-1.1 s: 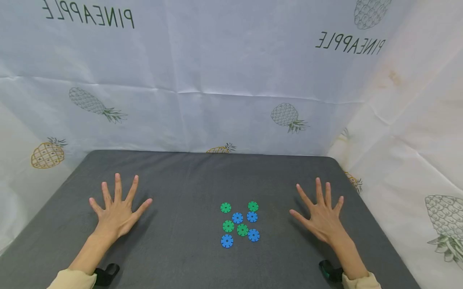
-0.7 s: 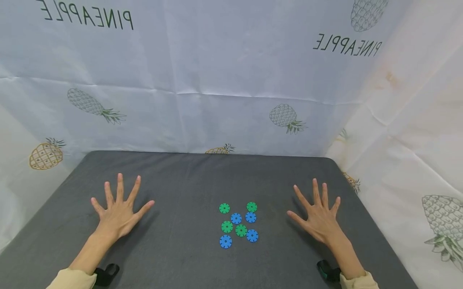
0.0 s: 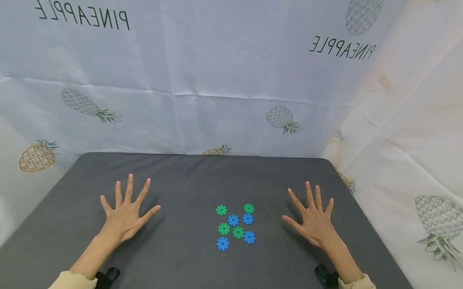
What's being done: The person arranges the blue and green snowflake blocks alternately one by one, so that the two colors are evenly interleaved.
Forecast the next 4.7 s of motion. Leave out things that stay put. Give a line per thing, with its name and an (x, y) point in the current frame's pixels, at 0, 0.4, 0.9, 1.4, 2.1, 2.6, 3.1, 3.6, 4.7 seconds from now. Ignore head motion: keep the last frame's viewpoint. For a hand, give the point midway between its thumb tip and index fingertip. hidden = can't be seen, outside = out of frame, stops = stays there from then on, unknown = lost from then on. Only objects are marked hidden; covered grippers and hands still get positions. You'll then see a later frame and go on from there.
left hand: (151, 194) (165, 200) (179, 203) (195, 207) (207, 208) (214, 209) (216, 210) (220, 213) (224, 214)
right hand: (288, 205) (282, 210) (276, 214) (270, 217) (257, 226) (237, 255) (250, 244) stops

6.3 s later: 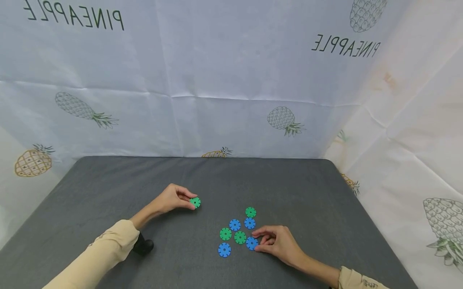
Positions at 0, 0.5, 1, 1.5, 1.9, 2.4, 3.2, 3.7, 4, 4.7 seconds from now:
green snowflake block: (195, 202) (175, 195) stops
blue snowflake block: (252, 243) (252, 243) (252, 243) (252, 243) (252, 243) (252, 243) (255, 245) (260, 228) (257, 217) (237, 200)
left hand: (193, 206) (174, 198) stops
right hand: (253, 246) (253, 246) (254, 247) (254, 247) (254, 247) (254, 247) (252, 249) (259, 232) (257, 221) (238, 203)

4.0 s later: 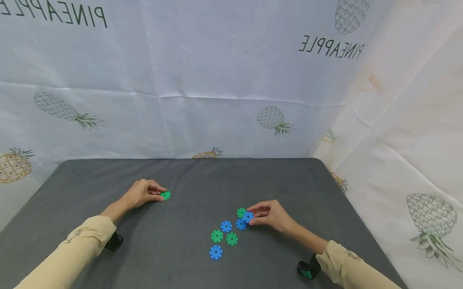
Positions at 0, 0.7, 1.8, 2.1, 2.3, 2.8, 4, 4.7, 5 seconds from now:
blue snowflake block: (248, 217) (227, 200) (204, 190) (195, 188) (190, 187) (179, 191) (177, 193) stops
right hand: (248, 220) (229, 203) (204, 191) (195, 190) (190, 189) (177, 192) (174, 193) stops

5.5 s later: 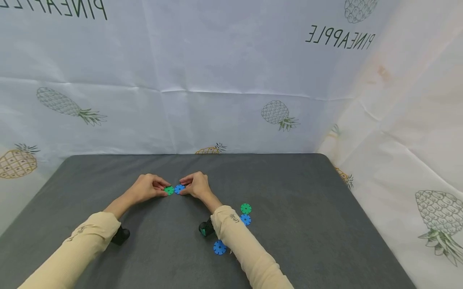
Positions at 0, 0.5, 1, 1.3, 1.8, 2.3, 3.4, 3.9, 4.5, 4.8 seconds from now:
left hand: (166, 192) (165, 192) (166, 191) (170, 189) (176, 190) stops
right hand: (177, 189) (177, 189) (178, 188) (185, 183) (203, 180) (216, 192) (239, 230) (247, 218) (246, 208) (245, 209)

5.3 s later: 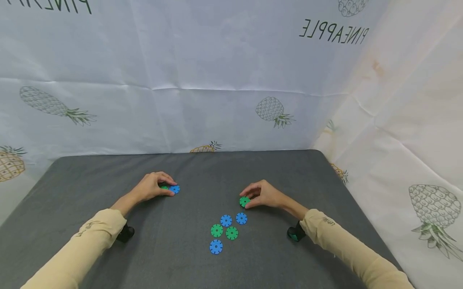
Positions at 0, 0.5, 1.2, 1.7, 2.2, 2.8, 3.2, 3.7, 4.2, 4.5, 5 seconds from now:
green snowflake block: (245, 201) (245, 197) (230, 191) (216, 186) (207, 183) (193, 184) (187, 186) stops
right hand: (243, 204) (243, 201) (227, 193) (213, 189) (204, 185) (188, 187) (181, 188) (179, 188) (180, 188) stops

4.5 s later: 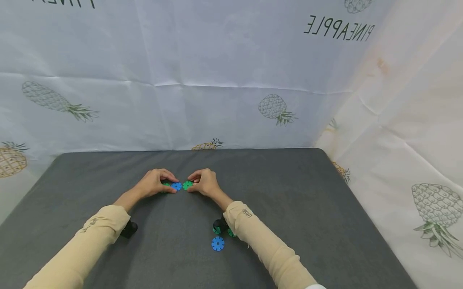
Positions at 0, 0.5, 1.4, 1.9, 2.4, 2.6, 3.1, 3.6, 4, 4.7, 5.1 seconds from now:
left hand: (175, 188) (174, 188) (176, 187) (176, 186) (178, 186) (182, 186) stops
right hand: (185, 186) (185, 186) (185, 186) (194, 178) (215, 173) (220, 176) (232, 196) (230, 226) (221, 246) (220, 252) (216, 256)

